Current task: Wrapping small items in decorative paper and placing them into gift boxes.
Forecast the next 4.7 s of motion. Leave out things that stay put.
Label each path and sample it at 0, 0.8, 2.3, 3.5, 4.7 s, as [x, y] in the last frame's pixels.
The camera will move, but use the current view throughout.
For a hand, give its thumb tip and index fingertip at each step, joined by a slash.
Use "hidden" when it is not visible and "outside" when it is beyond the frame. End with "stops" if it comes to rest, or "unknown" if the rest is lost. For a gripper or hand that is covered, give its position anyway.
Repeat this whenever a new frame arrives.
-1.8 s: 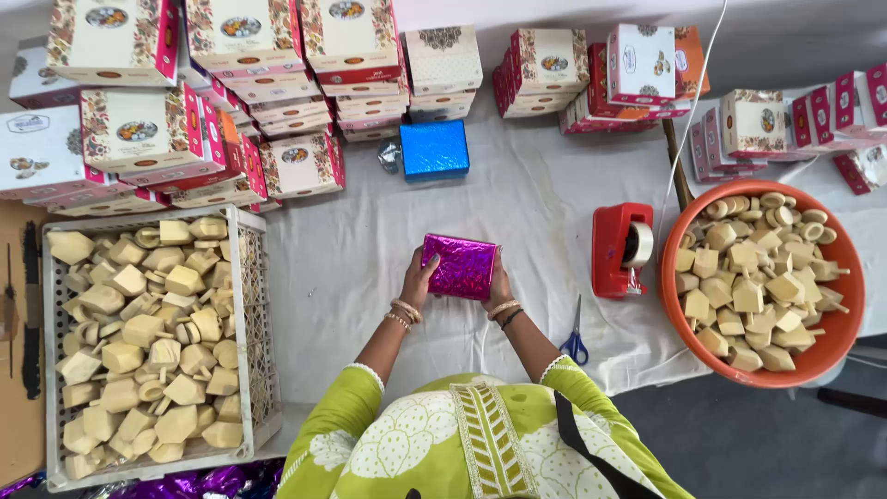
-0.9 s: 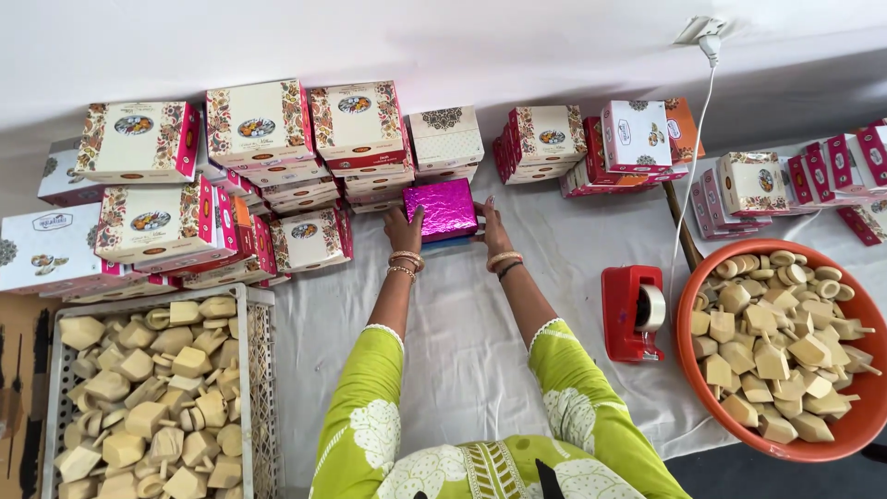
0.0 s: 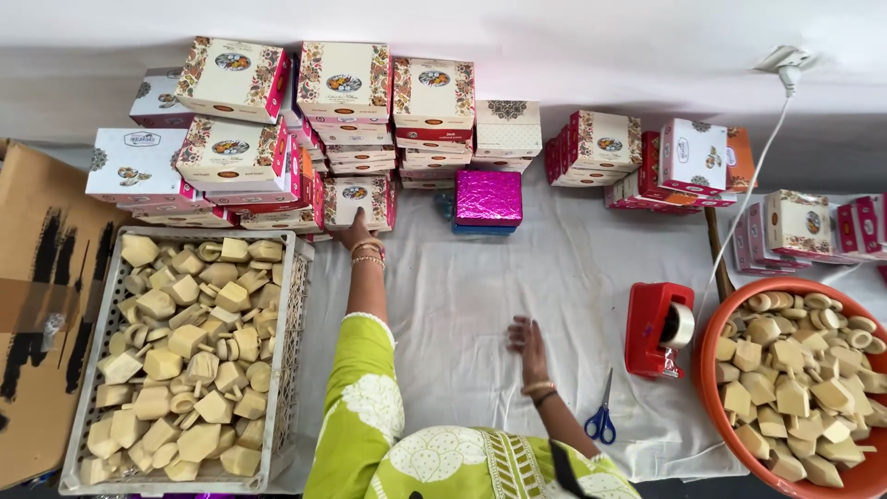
floral gift box lid: [359, 202] [480, 343] [492, 313] [517, 319] [517, 319]
white gift box base: hidden [477, 363] [464, 323] [458, 317] [458, 317]
left hand: [361, 209]/[344, 219] [460, 355]/[458, 337] [442, 333]/[451, 303] [279, 306]/[268, 287] [457, 312]/[459, 294]
right hand: [530, 325]/[516, 319] [459, 359]/[496, 322] [490, 321]/[499, 290] [521, 362]/[525, 343] [481, 350]/[478, 343]

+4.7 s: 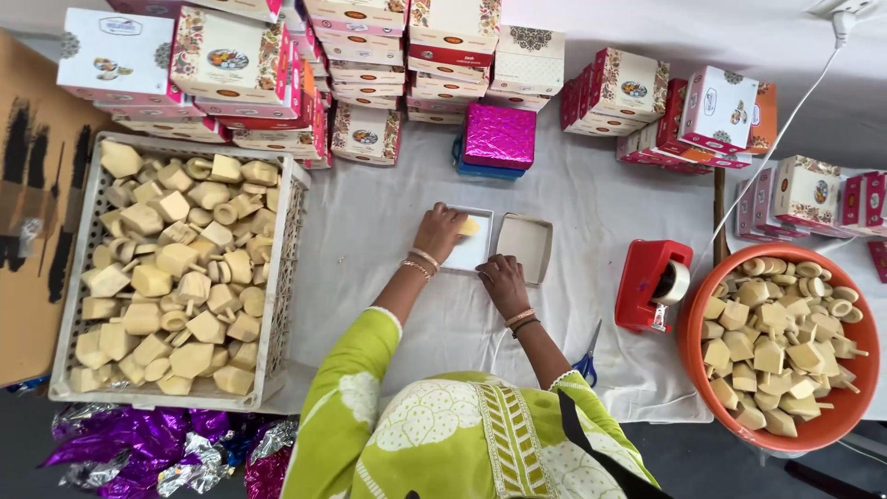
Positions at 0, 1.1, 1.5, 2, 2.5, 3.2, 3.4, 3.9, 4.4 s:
wooden spinning top: hidden hidden hidden hidden [463, 256] [462, 262] [445, 265] stops
left hand: [461, 236]/[465, 218] [421, 223]/[422, 210] [225, 226]/[215, 207] [250, 200]/[220, 175] [452, 260]/[463, 244] [459, 272]/[466, 242] [394, 240]/[396, 232] [254, 190]/[252, 184] [193, 156]/[185, 147]
right hand: [481, 277]/[478, 269] [481, 278]/[481, 260] [485, 279]/[484, 263] [492, 283]/[491, 268] [485, 280]/[484, 264] [471, 276]/[474, 256] [475, 278]/[478, 261] [474, 290]/[474, 276] [474, 294]/[474, 279]

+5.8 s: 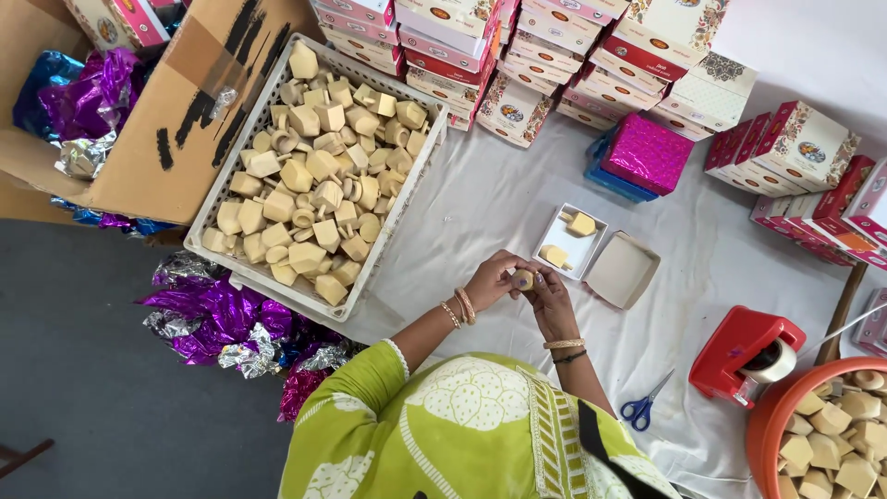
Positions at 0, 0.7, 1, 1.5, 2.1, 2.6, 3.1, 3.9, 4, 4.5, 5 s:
floral gift box lid: [622, 270] [622, 270] [622, 270] [622, 270] [622, 270] [622, 270] [627, 274] [566, 255] [561, 254] [561, 255] [555, 246]
wooden spinning top: [554, 255] [554, 255] [554, 255] [554, 255] [545, 270] [541, 272] [544, 268] hidden hidden hidden hidden
small round wooden piece: [523, 280] [543, 291] [550, 291] [556, 280] [557, 268] [558, 258] [558, 258] hidden hidden hidden hidden
left hand: [523, 280]/[530, 268] [546, 308]/[548, 280] [549, 310]/[548, 277] [551, 309]/[548, 264] [525, 299]/[540, 284] [525, 298]/[542, 283] [542, 296]/[555, 271] [532, 266]/[540, 224] [529, 265]/[535, 224] [523, 264]/[537, 224] [516, 245]/[515, 213]
right hand: [539, 274]/[529, 266] [544, 297]/[547, 282] [550, 301]/[552, 286] [555, 291]/[556, 274] [542, 262]/[540, 251] [563, 274]/[559, 247] [616, 317]/[617, 310] [563, 282]/[571, 274] [561, 280]/[568, 273] [559, 282]/[583, 258] [562, 265]/[585, 239]

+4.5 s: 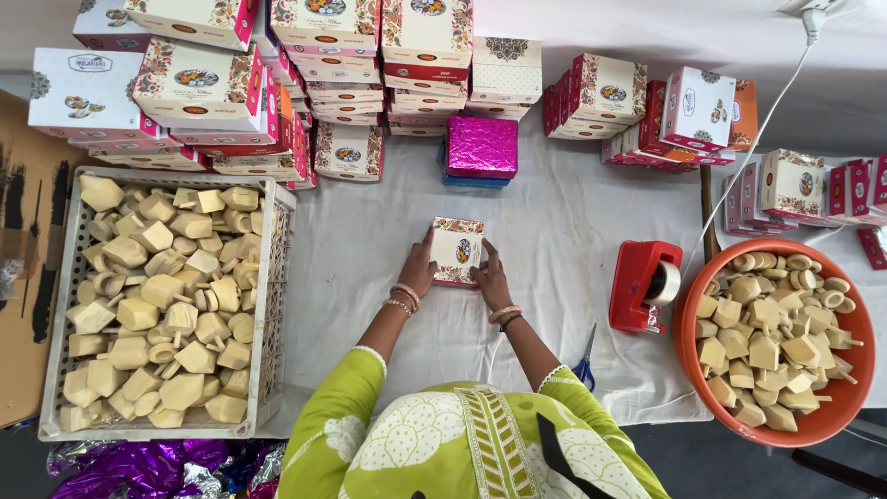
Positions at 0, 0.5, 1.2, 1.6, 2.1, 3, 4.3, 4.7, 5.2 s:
floral gift box lid: [456, 251] [451, 240] [467, 235] stops
purple and silver foil sheet: hidden outside outside outside outside outside [372, 296] [433, 313] [395, 310]
pink and silver foil scrap: hidden hidden hidden hidden hidden hidden [263, 318] [327, 342] [272, 352]
left hand: [433, 266]/[430, 224] [415, 255]/[402, 225] outside outside outside outside [357, 322]/[350, 282] [337, 307]/[344, 286] [302, 322]/[308, 307]
right hand: [472, 270]/[485, 238] [469, 253]/[481, 220] [481, 240]/[491, 215] [493, 241]/[503, 217] [492, 240]/[502, 217] [493, 245]/[509, 223] [411, 270]/[411, 249] [480, 278]/[473, 265] [476, 288]/[465, 273]

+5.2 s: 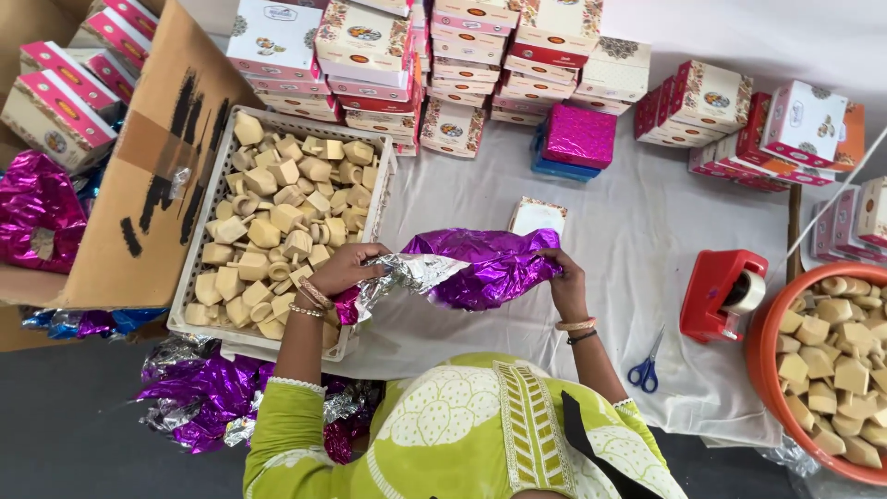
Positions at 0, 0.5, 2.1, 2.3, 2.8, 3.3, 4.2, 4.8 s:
purple and silver foil sheet: [478, 266] [473, 252] [538, 261] [530, 275] [549, 288] [538, 278] [543, 244] [589, 245]
left hand: [387, 272]/[393, 261] [355, 265]/[362, 262] [197, 218]/[182, 201] [446, 275]/[450, 222] [514, 251]/[502, 246] [487, 249]/[486, 241] [474, 245]/[482, 227] [511, 265]/[532, 239]
right hand: [546, 271]/[538, 253] [539, 270]/[531, 257] [590, 297]/[594, 286] [587, 302]/[588, 293] [594, 291]/[596, 281] [587, 273]/[587, 274] [600, 259]/[605, 267] [542, 237]/[551, 211]

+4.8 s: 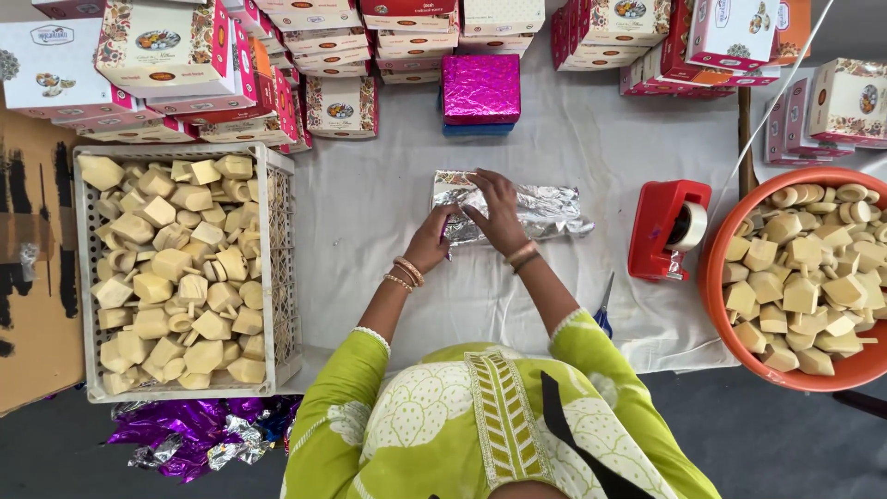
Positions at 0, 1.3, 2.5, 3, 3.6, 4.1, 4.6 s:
floral gift box lid: [452, 186] [452, 186] hidden hidden hidden hidden [571, 205]
purple and silver foil sheet: [513, 215] [471, 188] [457, 207] [455, 209] [429, 207] [424, 208] [440, 214]
left hand: [442, 240]/[458, 210] [408, 253]/[407, 214] [390, 247]/[372, 210] [484, 230]/[484, 191] [483, 239]/[472, 212] [479, 234]/[471, 206] [482, 235]/[485, 214]
right hand: [468, 206]/[472, 176] [516, 211]/[511, 202] [509, 261]/[507, 256] [508, 268]/[513, 262] [489, 195]/[485, 178] [483, 191]/[484, 173] [611, 213]/[611, 206]

